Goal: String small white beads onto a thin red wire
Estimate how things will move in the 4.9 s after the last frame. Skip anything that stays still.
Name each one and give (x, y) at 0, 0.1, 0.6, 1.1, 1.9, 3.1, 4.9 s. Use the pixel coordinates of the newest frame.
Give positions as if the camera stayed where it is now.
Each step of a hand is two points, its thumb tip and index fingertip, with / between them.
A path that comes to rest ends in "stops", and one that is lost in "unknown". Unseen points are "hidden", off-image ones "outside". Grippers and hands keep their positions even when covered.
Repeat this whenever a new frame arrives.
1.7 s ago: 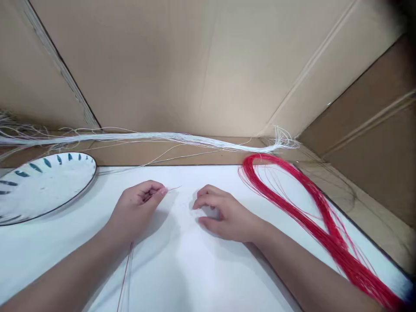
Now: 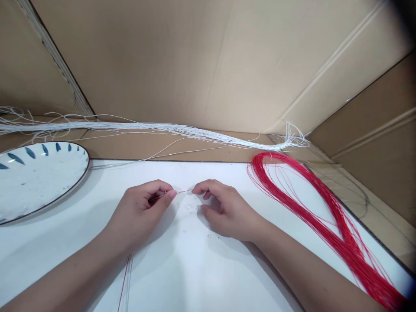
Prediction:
right hand: (208, 208)/(194, 194) (202, 212)/(193, 197) (214, 223)/(201, 222) (197, 208)/(192, 203) (194, 207)/(189, 210) (207, 215)/(190, 214) (64, 236)/(20, 270)

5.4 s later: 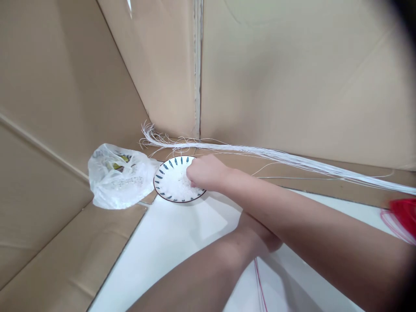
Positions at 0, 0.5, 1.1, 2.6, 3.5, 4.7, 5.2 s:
thin red and white wire strands: hidden (253, 262) (293, 210) (307, 221) (349, 286) (331, 275) (341, 291)
right hand: (197, 182)/(199, 183) (288, 199)/(281, 206) (308, 259)/(304, 262) unknown

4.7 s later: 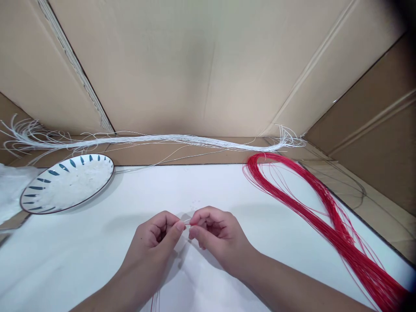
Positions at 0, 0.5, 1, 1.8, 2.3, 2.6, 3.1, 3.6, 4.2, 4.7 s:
thin red and white wire strands: (186, 225) (189, 234) (191, 234) (192, 228) (193, 231) (191, 230) (179, 222) stops
small white bead: hidden hidden hidden hidden hidden (214, 205) (187, 208) (191, 210) (190, 211) (189, 214)
left hand: (184, 219)/(180, 239) (187, 226)/(179, 248) (189, 227)/(183, 245) (192, 222)/(182, 245) (191, 224)/(183, 248) (190, 225)/(187, 241) (175, 220)/(173, 233) (175, 218)/(171, 233) (178, 218)/(175, 233) (178, 217)/(175, 232)
right hand: (189, 229)/(190, 229) (190, 236)/(194, 239) (202, 241)/(202, 228) (215, 204)/(218, 209) (223, 214)/(220, 220) (210, 206)/(216, 206) (189, 205)/(188, 208) (190, 207)/(190, 209) (190, 207)/(189, 212) (189, 209)/(189, 214)

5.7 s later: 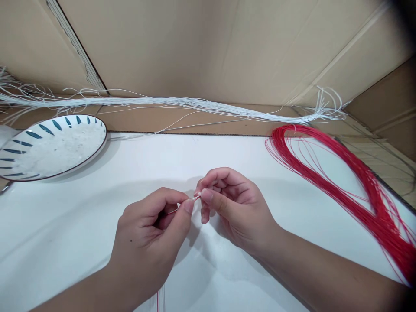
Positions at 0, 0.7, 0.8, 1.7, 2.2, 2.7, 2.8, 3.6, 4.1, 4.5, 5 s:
left hand: (184, 204)/(190, 212) (186, 203)/(191, 214) (186, 202)/(191, 214) (185, 202)/(188, 214) (185, 202)/(188, 215) (183, 205)/(186, 219) (186, 206)/(190, 220) (191, 204)/(195, 217) (188, 201)/(190, 224) (194, 199)/(191, 216) (175, 216)/(192, 201)
right hand: (201, 193)/(205, 188) (201, 193)/(205, 188) (201, 193)/(205, 187) (199, 197)/(205, 187) (199, 199)/(205, 188) (199, 199)/(209, 187) (199, 199)/(209, 188) (197, 203)/(205, 186) (192, 214)/(198, 185) (196, 196)/(199, 206) (206, 186)/(205, 199)

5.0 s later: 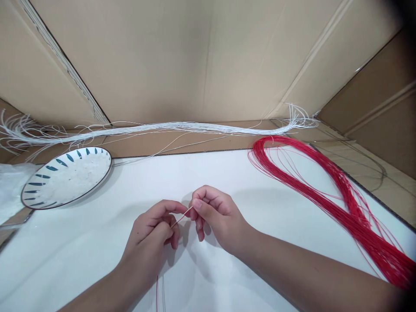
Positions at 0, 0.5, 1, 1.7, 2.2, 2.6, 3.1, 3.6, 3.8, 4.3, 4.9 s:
thin red and white wire strands: (182, 217) (186, 209) (183, 208) (181, 212) (184, 205) (184, 206) (186, 209) (185, 207) (186, 207) (187, 210) (189, 211)
left hand: (171, 228)/(185, 214) (184, 208)/(184, 220) (183, 207)/(181, 222) (183, 217)/(187, 217) (182, 207)/(180, 219) (182, 208)/(178, 221) (184, 209)/(181, 224) (183, 207)/(180, 221) (184, 208)/(181, 224) (185, 207)/(181, 223) (188, 211)/(185, 225)
right hand: (192, 200)/(194, 211) (189, 203)/(192, 210) (185, 204)/(188, 212) (187, 203)/(189, 212) (192, 197)/(185, 202) (187, 203)/(189, 208) (187, 203)/(190, 210) (186, 205)/(190, 212) (187, 203)/(189, 209) (212, 173)/(208, 174) (205, 187)/(206, 190)

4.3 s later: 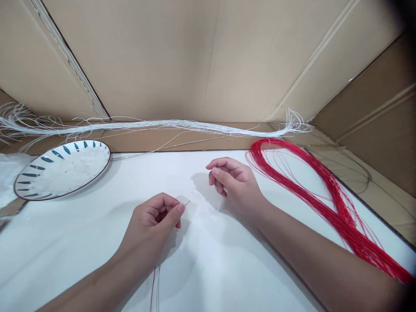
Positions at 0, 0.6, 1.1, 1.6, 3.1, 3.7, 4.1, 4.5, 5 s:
small white bead: hidden hidden (192, 195) (192, 199) (189, 204) (189, 203) (189, 203) (189, 206) (189, 206)
left hand: (184, 202)/(179, 217) (187, 206)/(183, 219) (183, 213)/(181, 222) (183, 207)/(182, 218) (183, 206)/(181, 216) (184, 207)/(182, 218) (182, 206)/(180, 217) (181, 211)/(182, 219) (180, 213)/(181, 222)
right hand: (211, 169)/(207, 171) (204, 184)/(205, 186) (193, 194)/(194, 192) (192, 195)/(191, 200) (189, 203)/(191, 201) (190, 203)/(191, 200) (190, 205)/(191, 201) (190, 207)/(195, 201) (190, 210)/(195, 203)

